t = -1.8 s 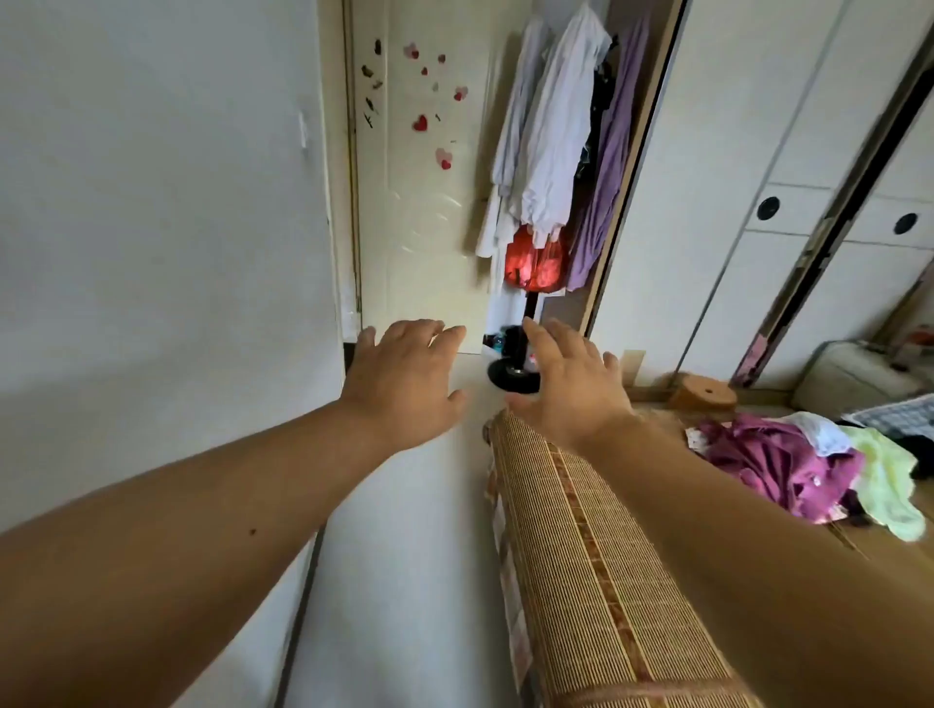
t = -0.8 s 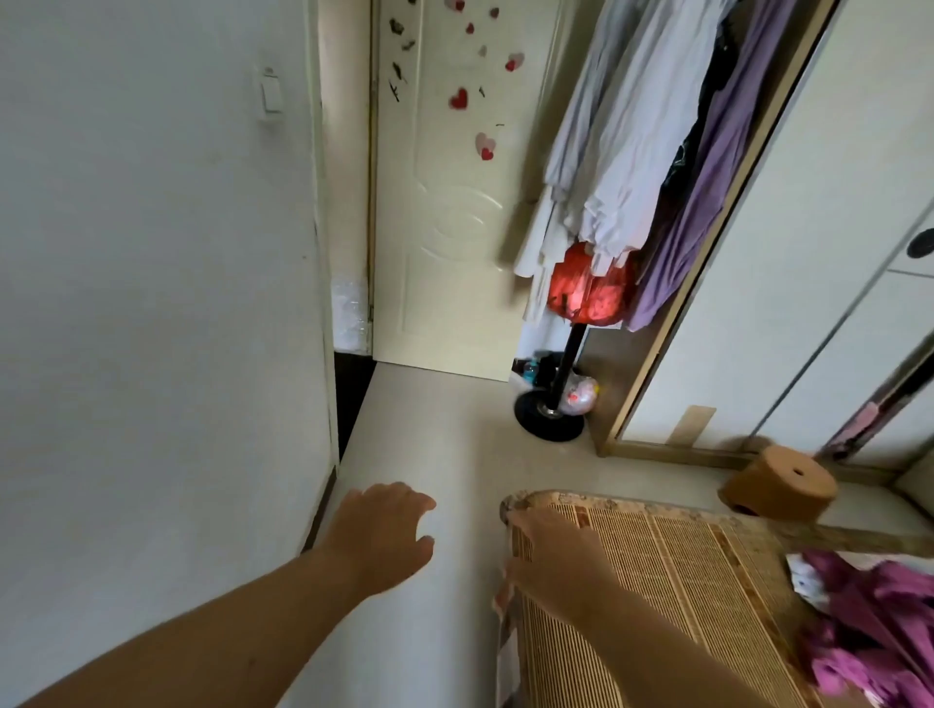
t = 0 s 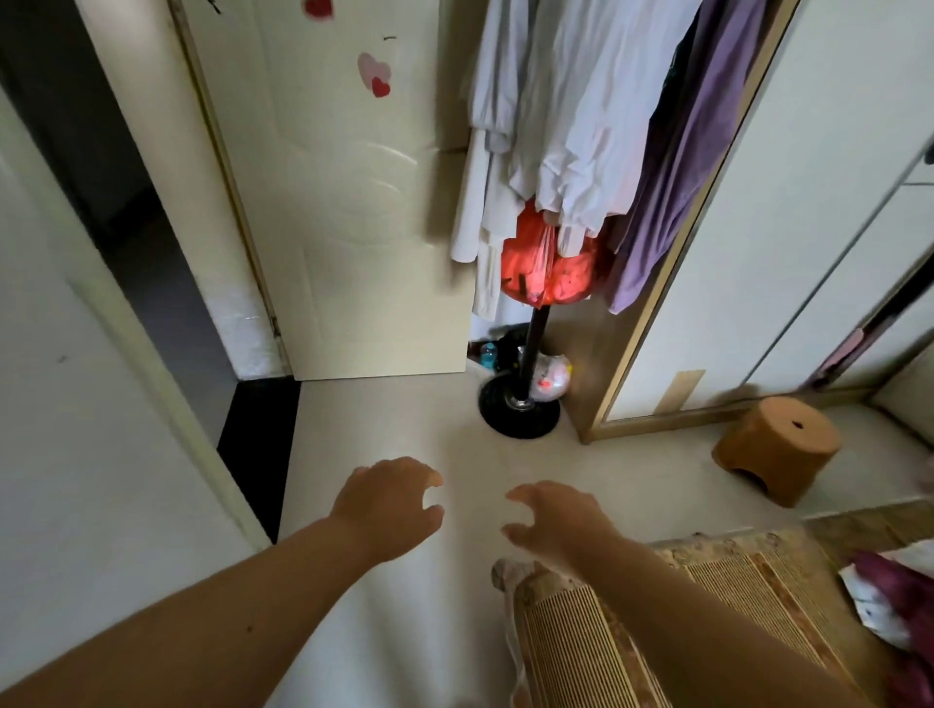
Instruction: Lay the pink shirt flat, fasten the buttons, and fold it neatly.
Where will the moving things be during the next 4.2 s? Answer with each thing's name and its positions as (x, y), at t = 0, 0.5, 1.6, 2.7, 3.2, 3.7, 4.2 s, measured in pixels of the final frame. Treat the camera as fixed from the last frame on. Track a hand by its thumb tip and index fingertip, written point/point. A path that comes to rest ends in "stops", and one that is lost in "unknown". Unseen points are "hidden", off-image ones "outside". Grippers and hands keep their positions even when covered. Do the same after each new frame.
left hand: (444, 498)/(444, 468) (480, 345)/(483, 332) (736, 303)/(749, 305) outside outside outside outside
right hand: (502, 517)/(503, 481) (526, 370)/(535, 355) (748, 329)/(766, 333) outside outside outside outside

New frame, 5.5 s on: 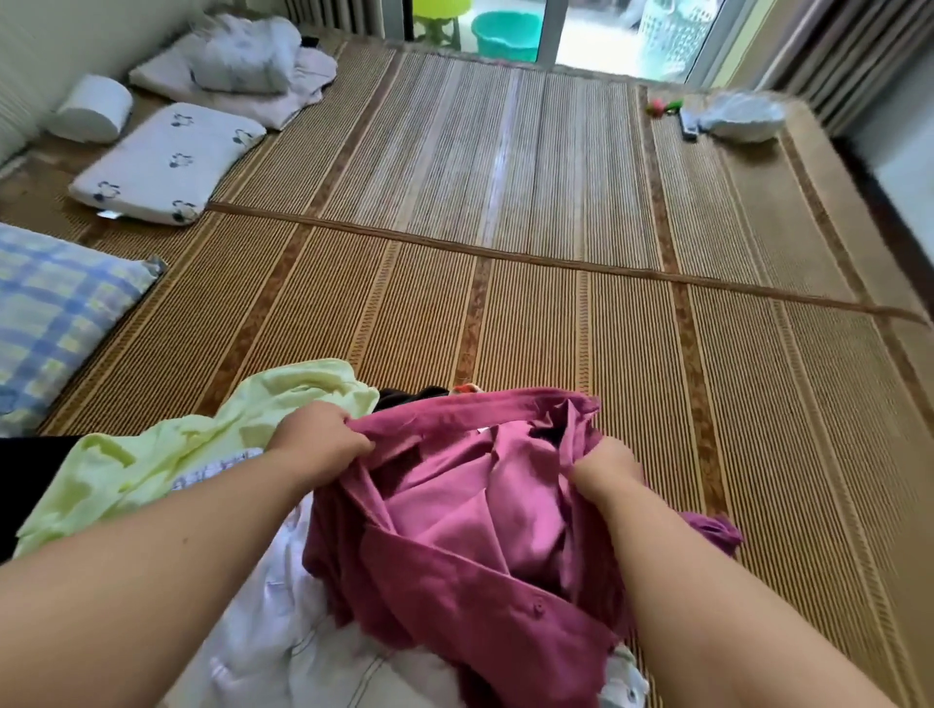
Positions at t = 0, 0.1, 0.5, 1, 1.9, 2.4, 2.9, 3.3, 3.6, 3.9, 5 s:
pink button-up shirt: (474, 540) (481, 529) (589, 581) hidden outside outside (858, 689) (920, 583) (882, 489) (807, 494) (836, 525)
left hand: (369, 445)/(350, 450) (375, 431)/(354, 443) (523, 373)/(507, 401) unknown
right hand: (574, 449)/(594, 447) (591, 459)/(585, 455) (901, 493)/(877, 493) unknown

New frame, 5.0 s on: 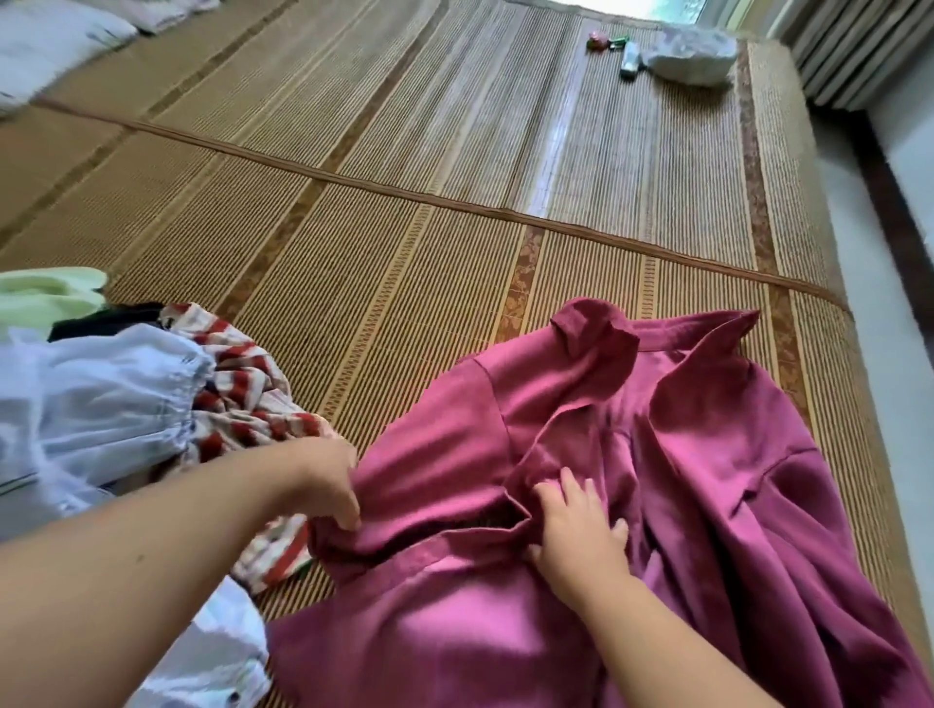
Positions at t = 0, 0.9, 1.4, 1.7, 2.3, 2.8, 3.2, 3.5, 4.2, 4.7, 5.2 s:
pink button-up shirt: (628, 533) (606, 556) (626, 592) (643, 629) (641, 657) (612, 646) (603, 675) outside (554, 689) (547, 698) outside
left hand: (365, 513)/(344, 497) (214, 376)/(243, 351) (416, 647)/(402, 545) outside outside outside outside outside outside outside outside
right hand: (522, 542)/(536, 475) (436, 625)/(503, 489) (514, 640)/(571, 554) outside/(549, 691) outside outside outside outside outside outside outside

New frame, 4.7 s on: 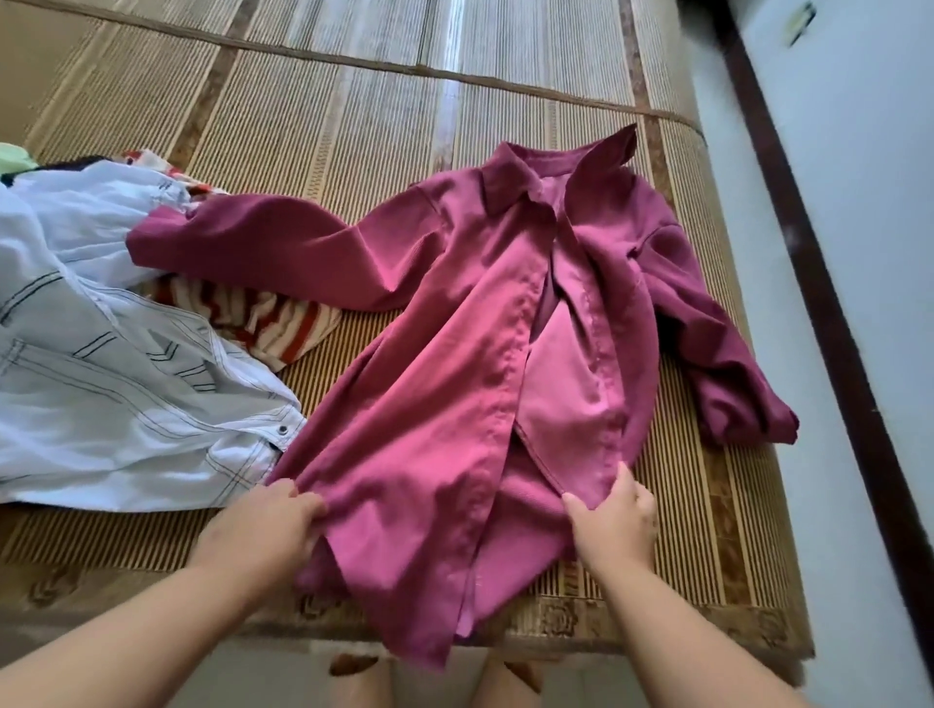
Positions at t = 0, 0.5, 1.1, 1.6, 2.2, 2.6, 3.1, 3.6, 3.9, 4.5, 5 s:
pink button-up shirt: (511, 372) (528, 380) (536, 383) (551, 388) (557, 386) (547, 401) (541, 396) (535, 386) (549, 396) (542, 400) (555, 403)
left hand: (327, 515)/(329, 507) (599, 528)/(607, 425) (518, 371)/(537, 355) (530, 350)/(547, 331) (535, 350)/(556, 329) (507, 548)/(506, 533) (495, 574)/(527, 570) (601, 520)/(575, 507) (590, 546)/(590, 557) (534, 547)/(526, 564) (523, 590)/(522, 575)
right hand: (567, 490)/(623, 464) (712, 484)/(700, 487) (528, 506)/(578, 471) (632, 539)/(635, 554) (670, 504)/(671, 474) (749, 613)/(728, 565) (777, 593)/(760, 586) (683, 556)/(676, 544) (688, 572)/(685, 561) (716, 576)/(708, 569) (656, 592)/(655, 563)

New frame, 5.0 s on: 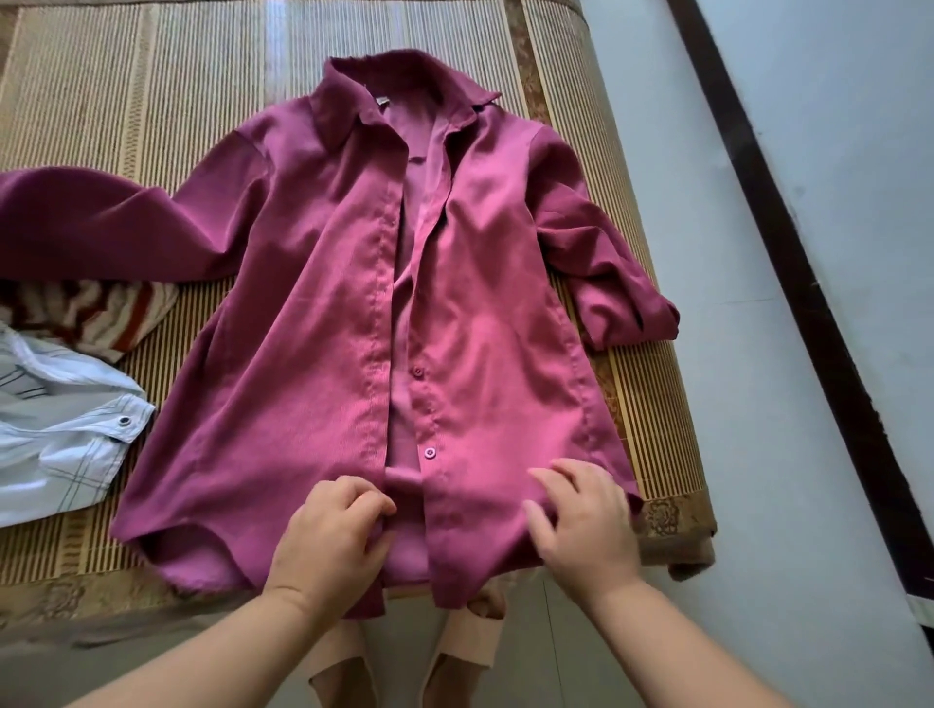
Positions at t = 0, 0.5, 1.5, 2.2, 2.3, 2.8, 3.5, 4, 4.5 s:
pink button-up shirt: (401, 336) (391, 322) (399, 344) (438, 270) (441, 260) (439, 236) (430, 244) stops
left hand: (391, 530)/(388, 515) (374, 611)/(365, 584) (334, 466)/(341, 407) (470, 228)/(438, 168) (483, 208)/(487, 155) (483, 244)/(458, 168) stops
right hand: (530, 505)/(531, 478) (427, 606)/(436, 574) (432, 440)/(454, 392) (519, 217)/(547, 170) (531, 235)/(554, 176) (637, 205)/(616, 182) (649, 224)/(681, 179) (592, 188)/(617, 158) (526, 140)/(538, 96)

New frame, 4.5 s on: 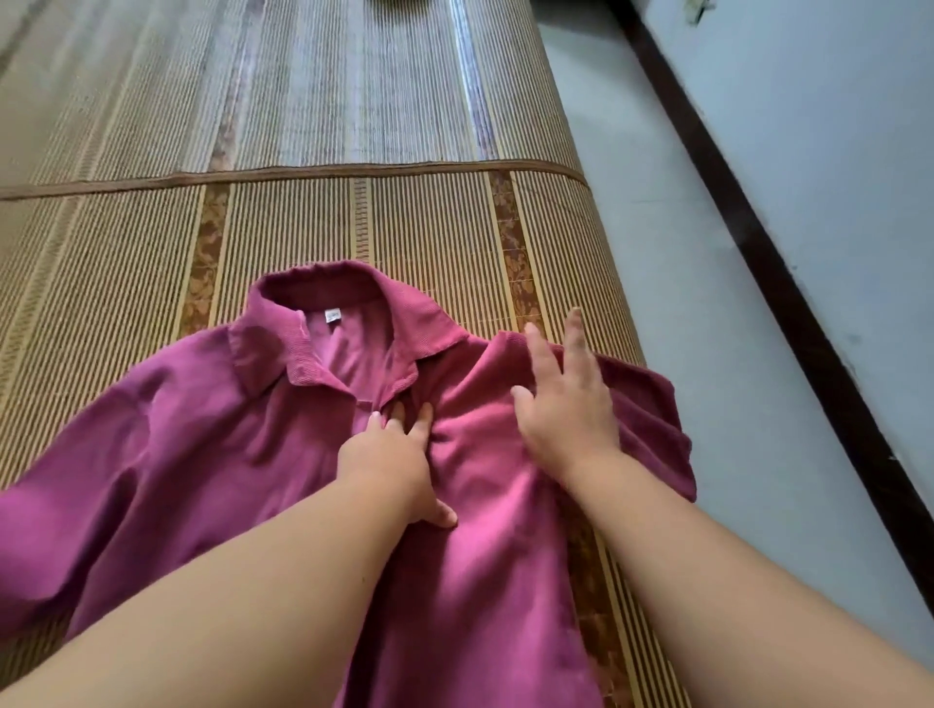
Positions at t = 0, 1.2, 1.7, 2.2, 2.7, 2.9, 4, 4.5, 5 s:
pink button-up shirt: (379, 526) (340, 471) (331, 469) (333, 473) stops
left hand: (456, 516)/(424, 390) (319, 356)/(325, 348) (301, 344)/(304, 336) (303, 345)/(299, 338) (304, 348)/(302, 341) (308, 351)/(314, 340) (318, 336)/(321, 334) (308, 338)/(315, 346) (292, 353)/(287, 367)
right hand: (511, 382)/(527, 323) (321, 355)/(306, 358) (315, 343)/(311, 351) (321, 335)/(310, 339) (317, 338)/(307, 345) (324, 346)/(309, 353) (315, 337)/(310, 341) (324, 347)/(316, 337) (342, 341)/(335, 342)

